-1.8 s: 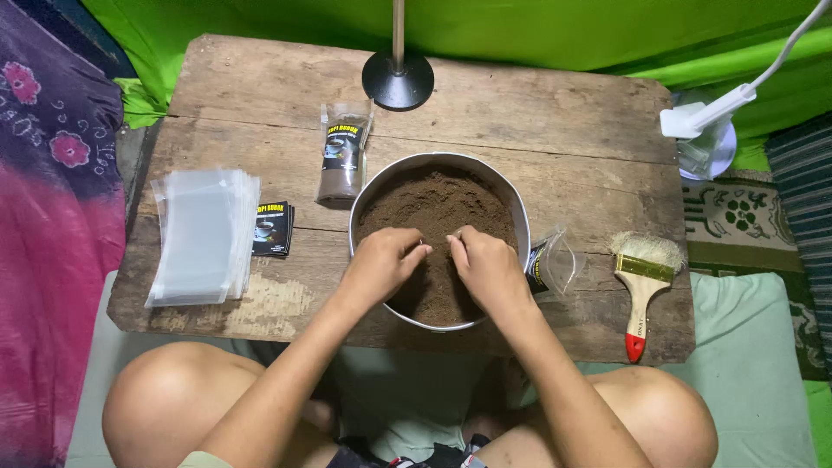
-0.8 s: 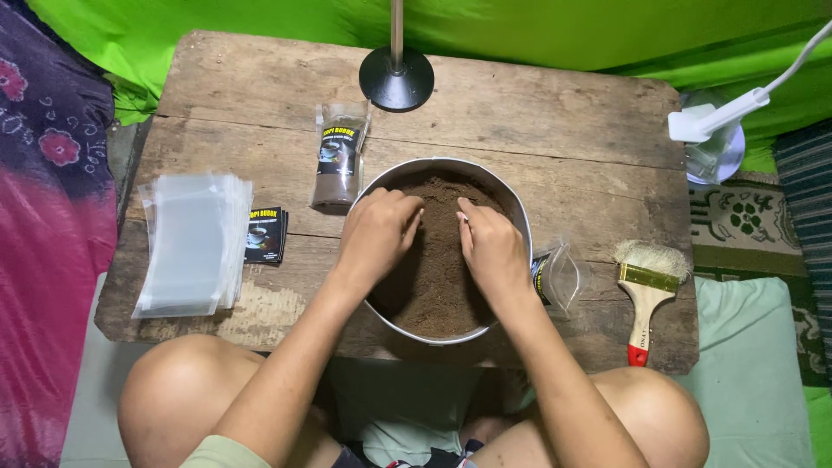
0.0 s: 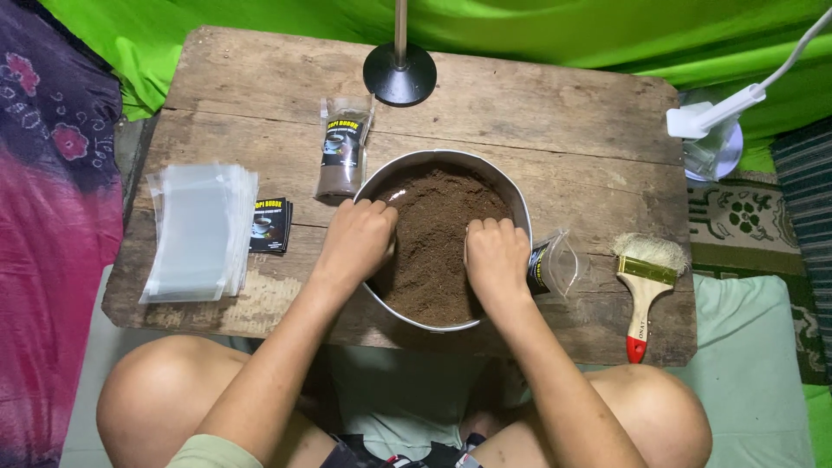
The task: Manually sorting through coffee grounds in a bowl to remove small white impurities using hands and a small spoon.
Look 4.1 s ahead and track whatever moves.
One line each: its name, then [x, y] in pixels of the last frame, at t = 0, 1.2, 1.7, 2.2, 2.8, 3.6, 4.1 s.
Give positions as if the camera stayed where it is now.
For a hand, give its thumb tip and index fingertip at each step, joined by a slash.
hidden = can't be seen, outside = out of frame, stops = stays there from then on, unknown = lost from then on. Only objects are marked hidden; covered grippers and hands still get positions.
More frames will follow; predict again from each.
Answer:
small metal spoon: hidden [404, 291] [415, 252] stops
small metal spoon: hidden [452, 291] [450, 256] [457, 223] [459, 255] [437, 260] [435, 257]
left hand: [390, 229]/[388, 227] [421, 270]/[416, 275] [423, 238]/[418, 242] [426, 223]/[430, 226] [407, 227]/[414, 232] stops
right hand: [471, 232]/[476, 237] [448, 281]/[457, 289] [456, 248]/[460, 255] [458, 225]/[457, 224] [458, 256]/[441, 248] [460, 272]/[440, 264] [462, 273]/[437, 263]

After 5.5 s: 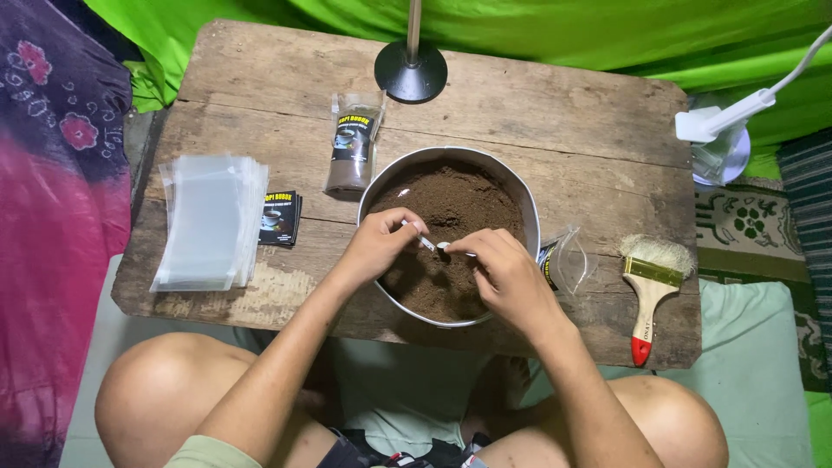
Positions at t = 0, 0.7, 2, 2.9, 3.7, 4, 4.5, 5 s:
small metal spoon: [445, 247] [440, 251] [449, 254] [441, 254] [441, 261] [448, 258] [473, 252] [468, 252]
left hand: [420, 224]/[428, 227] [420, 226]/[426, 231] [422, 228]/[428, 232] [423, 226]/[429, 231] [422, 226]/[427, 231] [422, 226]/[427, 231] [417, 220]/[422, 224] [418, 208]/[425, 212]
right hand: [473, 262]/[448, 251] [467, 264]/[444, 254] [463, 258]/[449, 250] [463, 265]/[443, 256] [453, 266]/[436, 261] [457, 263]/[443, 256] [481, 253]/[466, 247] [480, 279]/[480, 243]

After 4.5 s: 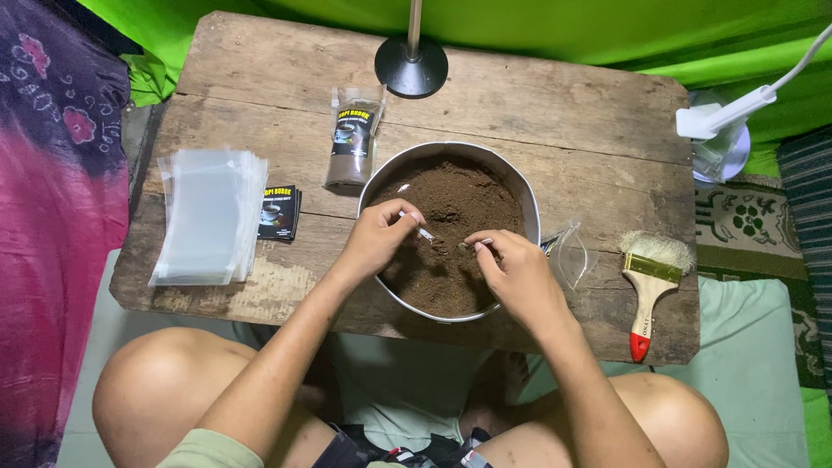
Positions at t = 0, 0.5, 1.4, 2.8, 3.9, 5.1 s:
small metal spoon: [425, 234] [429, 221] [530, 246] hidden hidden hidden
small metal spoon: [473, 246] [469, 246] [469, 246] [469, 246] [458, 222] [460, 234]
open clear pouch with black label: [564, 255] [564, 255] [537, 260] [561, 264] stops
left hand: [417, 214]/[423, 218] [418, 201]/[425, 206] [525, 245]/[533, 236] [410, 247]/[404, 246] [428, 213]/[429, 207] [423, 242]/[430, 234]
right hand: [481, 247]/[466, 241] [481, 272]/[481, 237] [500, 265]/[534, 217] [459, 263]/[479, 228] [457, 220]/[451, 217] [463, 241]/[455, 232]

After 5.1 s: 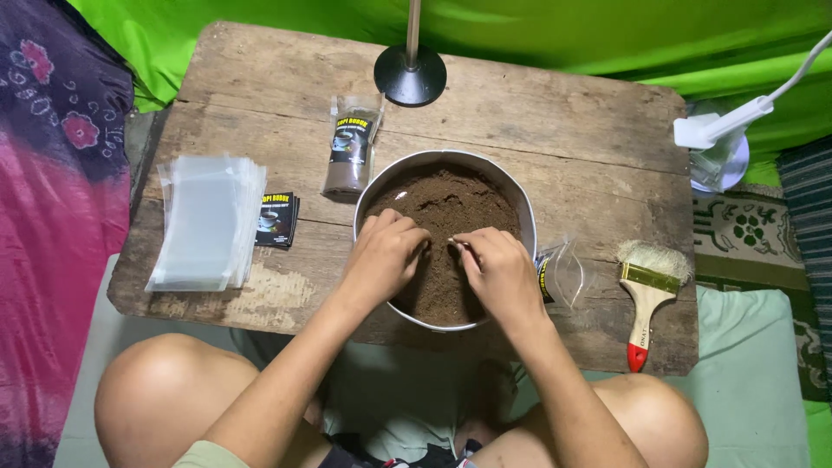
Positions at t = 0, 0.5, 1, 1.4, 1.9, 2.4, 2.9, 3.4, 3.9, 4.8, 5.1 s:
small metal spoon: [456, 243] [449, 214] [447, 241] [449, 248] [459, 254] [451, 221] [455, 217] [453, 250] [449, 247] [439, 245] [449, 240]
left hand: [420, 251]/[427, 242] [427, 212]/[427, 209] [430, 235]/[432, 230] [424, 266]/[421, 266] [426, 265]/[421, 264] [436, 250]/[435, 250] [430, 205]/[434, 202] [415, 253]/[418, 249] [414, 245]/[410, 249] [409, 220]/[420, 222] [410, 221]/[420, 224]
right hand: [460, 250]/[452, 241] [454, 222]/[445, 212] [451, 243]/[445, 240] [453, 255]/[446, 246] [463, 257]/[454, 251] [454, 225]/[447, 216] [460, 221]/[453, 215] [458, 256]/[448, 246] [455, 252]/[447, 246] [450, 249]/[439, 244] [458, 245]/[448, 238]

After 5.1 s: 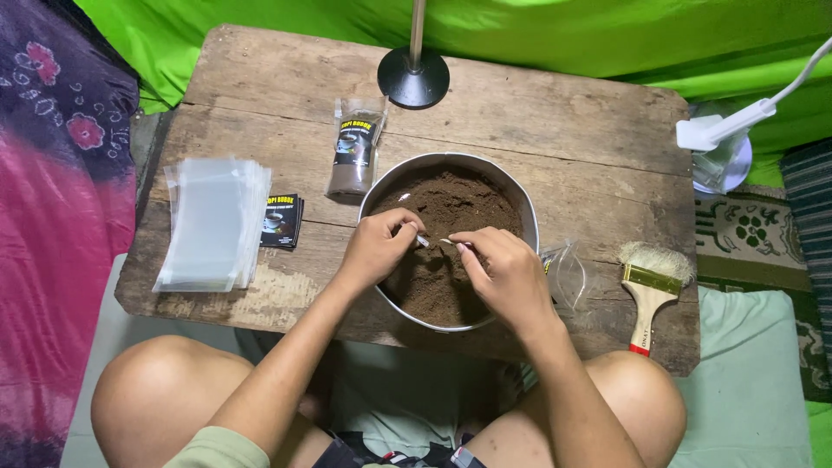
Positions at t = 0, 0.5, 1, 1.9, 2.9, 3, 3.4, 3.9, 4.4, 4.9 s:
small metal spoon: [422, 241] [425, 242] [424, 242] [425, 226] [534, 265] [534, 272] [469, 235] [424, 244] [424, 248] [431, 248]
open clear pouch with black label: [563, 276] [563, 276] [563, 276] [563, 276] [530, 282] [530, 282] [575, 275] [570, 274] [563, 275] [559, 273]
left hand: [414, 224]/[424, 226] [416, 226]/[425, 227] [415, 226]/[425, 227] [412, 209]/[424, 210] [509, 277]/[529, 269] [516, 286]/[529, 279] [449, 226]/[460, 224] [412, 233]/[420, 233] [417, 240]/[420, 239] [423, 259]/[423, 250]
right hand: [462, 248]/[451, 240] [459, 251]/[451, 247] [452, 254]/[441, 250] [472, 278]/[472, 246] [496, 287]/[528, 238] [497, 289]/[528, 239] [545, 297]/[637, 231] [537, 296]/[622, 228] [531, 295]/[610, 226] [591, 297]/[629, 249]

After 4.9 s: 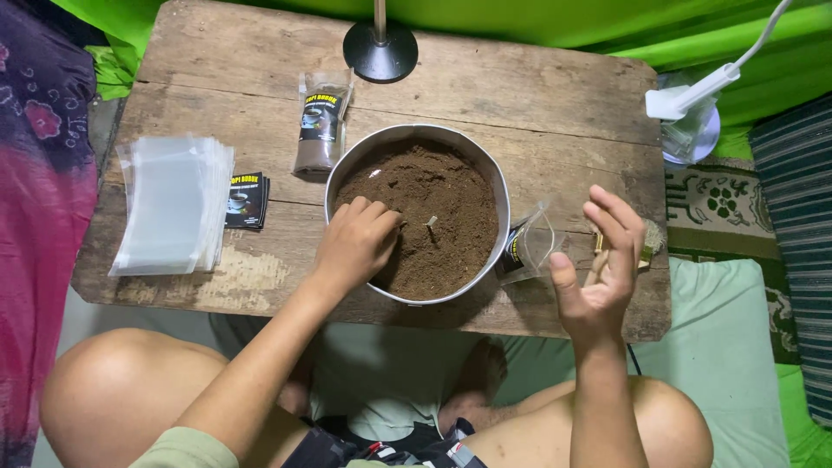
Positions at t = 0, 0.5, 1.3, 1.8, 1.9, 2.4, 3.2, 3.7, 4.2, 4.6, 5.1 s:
small metal spoon: [432, 226] [432, 226] [439, 181] [426, 212] [423, 221] [429, 255] [427, 205] [432, 172] [432, 225] [428, 241] [426, 217]
left hand: [394, 234]/[394, 224] [396, 239]/[391, 236] [374, 182]/[380, 171] [401, 213]/[401, 211] [399, 223]/[400, 219] [398, 266]/[395, 269] [403, 218]/[404, 218] [402, 185]/[411, 178] [387, 230]/[390, 224] [386, 249]/[389, 251] [401, 230]/[403, 232]
right hand: [555, 255]/[590, 205] [429, 259]/[415, 227] [446, 194]/[431, 179] [428, 212]/[420, 206] [425, 221]/[417, 215] [434, 260]/[427, 251] [429, 207]/[425, 200] [435, 184]/[432, 181] [431, 223]/[429, 224] [433, 247]/[428, 243] [433, 226]/[426, 217]

